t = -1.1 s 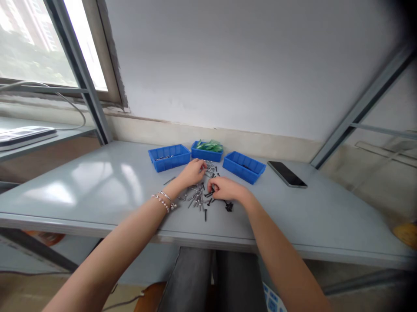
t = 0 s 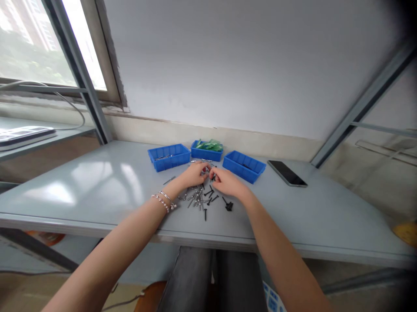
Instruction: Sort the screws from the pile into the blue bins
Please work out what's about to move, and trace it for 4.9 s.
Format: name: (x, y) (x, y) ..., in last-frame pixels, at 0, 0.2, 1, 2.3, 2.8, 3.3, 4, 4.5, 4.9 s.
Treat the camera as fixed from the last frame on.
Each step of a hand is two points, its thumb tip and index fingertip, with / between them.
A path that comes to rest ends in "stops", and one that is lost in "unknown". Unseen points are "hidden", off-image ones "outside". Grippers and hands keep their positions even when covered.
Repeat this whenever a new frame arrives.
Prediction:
right hand: (216, 183)/(211, 180) (216, 183)/(211, 181) (215, 178)/(211, 178) (214, 173)/(214, 176) (215, 172)/(215, 174) (214, 169)/(217, 176) (216, 169)/(217, 172) (217, 170)/(215, 171) (213, 170)/(214, 173)

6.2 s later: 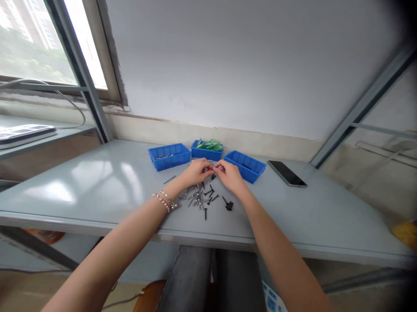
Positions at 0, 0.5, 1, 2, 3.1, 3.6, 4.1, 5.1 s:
silver screw: (212, 167) (191, 153) hidden hidden hidden hidden hidden hidden
left hand: (214, 172)/(213, 173) (194, 153)/(191, 155) (173, 151)/(172, 153) (188, 154)/(187, 156) (203, 168)/(205, 168) (203, 169)/(206, 169) (206, 171)/(208, 172) (207, 177)/(209, 178)
right hand: (215, 169)/(214, 170) (215, 167)/(215, 166) (213, 172)/(213, 172) (209, 189)/(208, 185) (216, 189)/(209, 190) (216, 187)/(208, 189) (216, 184)/(208, 183) (216, 180)/(213, 181)

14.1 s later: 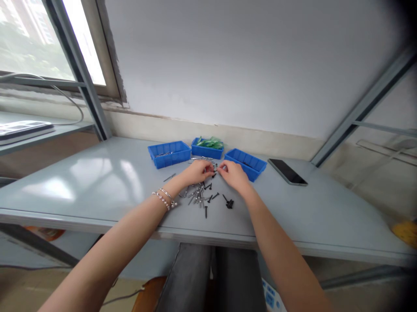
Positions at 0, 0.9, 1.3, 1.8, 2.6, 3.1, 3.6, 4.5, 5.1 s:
black screw: (218, 169) (248, 162) hidden hidden hidden hidden hidden hidden hidden
silver screw: hidden hidden hidden (203, 169) (207, 161) (210, 162) (212, 166) stops
left hand: (212, 173)/(212, 173) (202, 174)/(203, 174) (201, 173)/(203, 174) (198, 174)/(204, 170) (209, 162)/(211, 158) (211, 162)/(212, 159) (211, 167)/(214, 166) (213, 171)/(217, 170) (211, 168)/(214, 167)
right hand: (219, 169)/(219, 170) (248, 164)/(247, 165) (239, 162)/(237, 162) (214, 176)/(213, 177) (209, 179)/(208, 180) (210, 173)/(211, 172) (212, 170)/(212, 172) (214, 170)/(217, 174) (213, 169)/(216, 173)

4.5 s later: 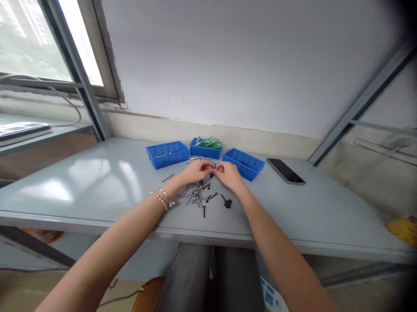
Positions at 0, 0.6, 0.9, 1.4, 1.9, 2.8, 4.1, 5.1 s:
silver screw: (212, 167) (210, 166) (209, 158) (189, 146) hidden hidden hidden hidden
left hand: (211, 171)/(215, 169) (209, 168)/(212, 167) (207, 163)/(208, 161) (188, 150)/(188, 149) (171, 152)/(170, 152) (199, 164)/(202, 164) (200, 168)/(206, 169) (203, 171)/(207, 172)
right hand: (212, 170)/(215, 173) (211, 169)/(214, 173) (211, 170)/(214, 174) (213, 171)/(214, 174) (213, 172)/(214, 175) (206, 188)/(209, 183) (208, 186)/(208, 185) (211, 180)/(210, 181)

